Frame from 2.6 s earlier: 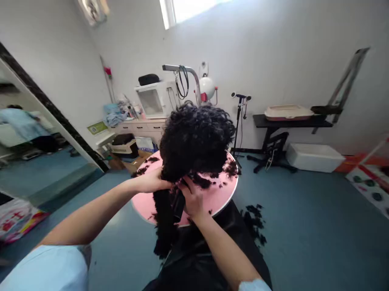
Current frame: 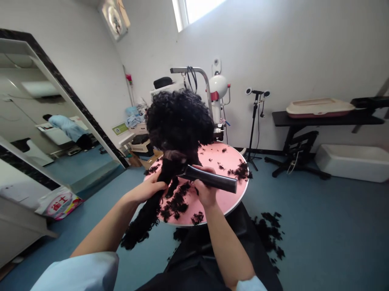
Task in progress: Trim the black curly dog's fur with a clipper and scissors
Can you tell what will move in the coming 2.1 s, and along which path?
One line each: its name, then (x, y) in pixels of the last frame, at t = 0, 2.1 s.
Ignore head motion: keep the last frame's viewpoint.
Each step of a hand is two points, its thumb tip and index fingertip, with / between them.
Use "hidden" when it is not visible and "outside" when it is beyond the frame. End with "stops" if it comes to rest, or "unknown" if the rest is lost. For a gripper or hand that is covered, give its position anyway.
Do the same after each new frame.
black electric hair clipper: (210, 179) (225, 187)
right hand: (192, 176)/(198, 168) (219, 183)/(218, 183)

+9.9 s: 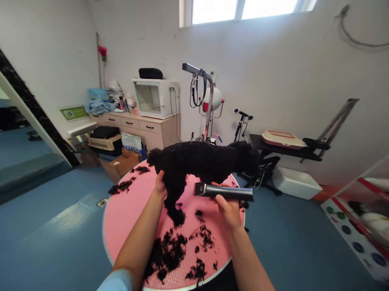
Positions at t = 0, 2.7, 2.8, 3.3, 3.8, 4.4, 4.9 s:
black electric hair clipper: (224, 192) (252, 196) (239, 163) (207, 154) (200, 192) (206, 194) (205, 204)
black curly dog: (198, 162) (195, 155) stops
left hand: (162, 167)/(170, 165) (158, 169)/(166, 167) (160, 172)/(165, 168) (158, 172)/(162, 168) (160, 175)/(168, 168) (179, 178)/(187, 169) (180, 173)/(192, 173)
right hand: (217, 196)/(222, 186) (253, 189)/(248, 193) (238, 158)/(236, 162) (199, 159)/(200, 161) (185, 195)/(187, 184) (198, 200)/(202, 188) (196, 211)/(199, 199)

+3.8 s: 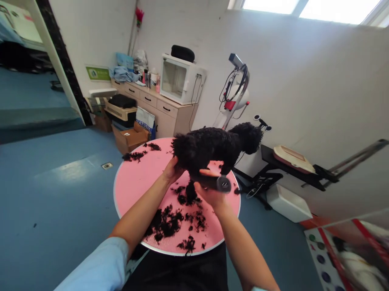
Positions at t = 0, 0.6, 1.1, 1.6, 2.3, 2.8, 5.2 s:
black electric hair clipper: (211, 182) (214, 185) (211, 194) (230, 255) (268, 226) (252, 226) (260, 168)
black curly dog: (211, 147) (211, 145) (210, 147) (207, 145) (207, 145) (198, 146) (194, 139)
left hand: (178, 156)/(184, 152) (193, 164)/(200, 159) (196, 160)/(205, 164) unknown
right hand: (197, 181)/(201, 171) (205, 188)/(211, 179) (200, 197)/(205, 188) (226, 254)/(223, 247) (266, 218)/(260, 219) (249, 225)/(247, 221) (238, 173)/(246, 166)

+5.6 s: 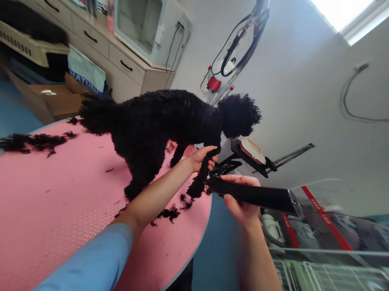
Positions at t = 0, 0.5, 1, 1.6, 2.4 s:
black electric hair clipper: (254, 196) (223, 194) (206, 198) (239, 175) (228, 215)
left hand: (216, 148)/(214, 155) (217, 145)/(215, 152) (215, 146)/(211, 152) (213, 148)/(209, 153) (192, 141)/(195, 150)
right hand: (217, 191)/(230, 182) (202, 198)/(209, 184) (204, 201)/(206, 190) (212, 182)/(216, 177) (224, 215)/(225, 207)

